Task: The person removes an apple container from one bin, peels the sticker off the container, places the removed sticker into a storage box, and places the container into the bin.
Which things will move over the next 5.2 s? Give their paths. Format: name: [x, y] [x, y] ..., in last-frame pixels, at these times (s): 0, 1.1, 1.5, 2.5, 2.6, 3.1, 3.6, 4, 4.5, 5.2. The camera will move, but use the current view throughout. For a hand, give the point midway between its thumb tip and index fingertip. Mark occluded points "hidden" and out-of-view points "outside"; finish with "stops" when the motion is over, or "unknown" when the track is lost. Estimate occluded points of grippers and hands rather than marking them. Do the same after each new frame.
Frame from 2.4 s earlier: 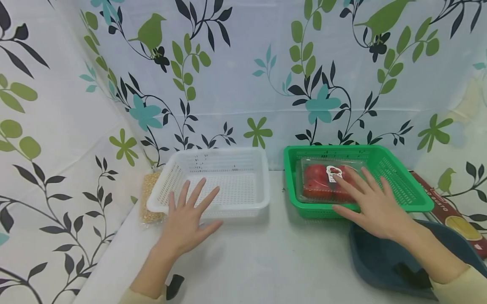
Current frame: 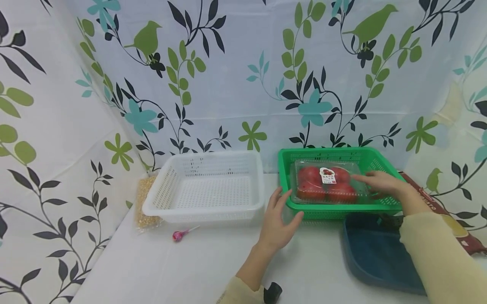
clear plastic container of red fruit: [326, 182] [328, 179] [331, 178] [316, 168] [311, 172] [286, 190] [273, 211] [270, 231] [273, 254] [271, 253]
white and red label sticker: [328, 176] [325, 172] [325, 171] [314, 158] [309, 161] [283, 179] [270, 199] [268, 217] [269, 242] [269, 241]
left hand: [292, 200] [291, 201] [291, 201] [258, 181] [250, 180] [228, 187] [217, 200] [214, 215] [219, 238] [223, 239]
right hand: [355, 175] [352, 172] [350, 171] [346, 159] [342, 162] [320, 180] [309, 195] [307, 209] [308, 230] [304, 238]

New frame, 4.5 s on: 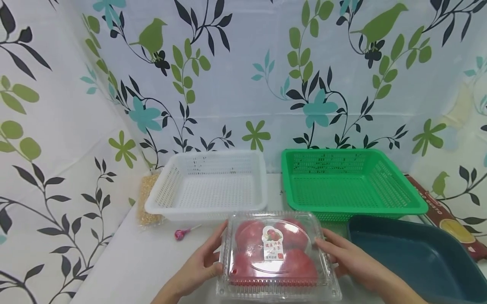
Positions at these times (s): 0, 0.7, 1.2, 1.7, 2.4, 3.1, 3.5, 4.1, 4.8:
left hand: [222, 238] [226, 239] [226, 238] [225, 231] [232, 230] [237, 234] [238, 235] unknown
right hand: [312, 232] [307, 240] [309, 237] [314, 222] [277, 216] [260, 226] [261, 229] stops

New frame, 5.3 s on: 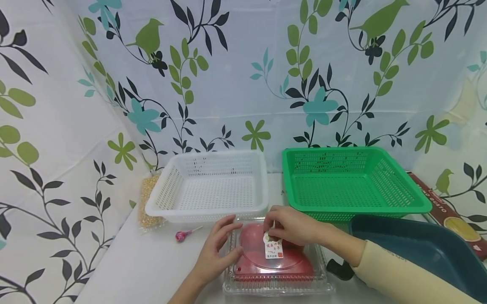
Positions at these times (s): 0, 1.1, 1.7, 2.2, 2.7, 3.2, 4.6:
white and red label sticker: [273, 245] [274, 246] [273, 245] [274, 243] [278, 239] [294, 232] [370, 259]
right hand: [264, 233] [264, 232] [264, 232] [267, 229] [275, 222] [294, 214] [364, 242]

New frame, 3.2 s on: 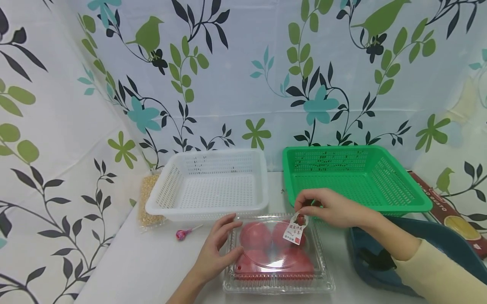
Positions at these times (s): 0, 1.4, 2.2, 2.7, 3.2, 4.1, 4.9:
white and red label sticker: [294, 231] [370, 259] stops
left hand: [238, 235] [237, 235] [238, 235] [232, 231] [228, 232] [226, 241] [227, 243]
right hand: [294, 213] [364, 241] [355, 228] [335, 222] [318, 228] [311, 236] [307, 238]

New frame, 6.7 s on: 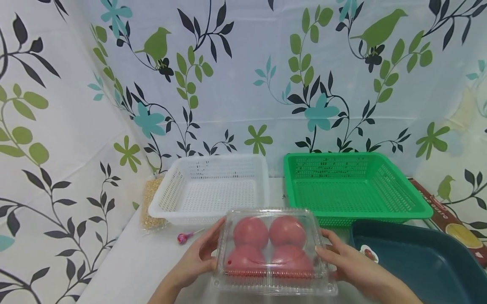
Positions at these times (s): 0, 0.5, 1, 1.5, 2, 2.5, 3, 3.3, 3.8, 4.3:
clear plastic container of red fruit: [272, 251] [272, 238] [266, 219] [251, 197] [235, 176] [227, 170] [224, 170] [220, 174] [214, 180] [214, 183]
left hand: [219, 236] [221, 227] [212, 210] [195, 192] [172, 207] [164, 216] [169, 213] [168, 210] stops
right hand: [311, 237] [310, 223] [303, 204] [285, 185] [264, 169] [251, 161] [246, 162] [241, 164] [233, 166] [232, 173]

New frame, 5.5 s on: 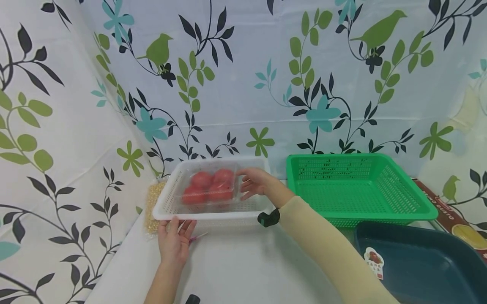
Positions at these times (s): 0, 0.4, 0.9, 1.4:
right hand: [236, 176] [237, 179] [242, 171] [252, 175]

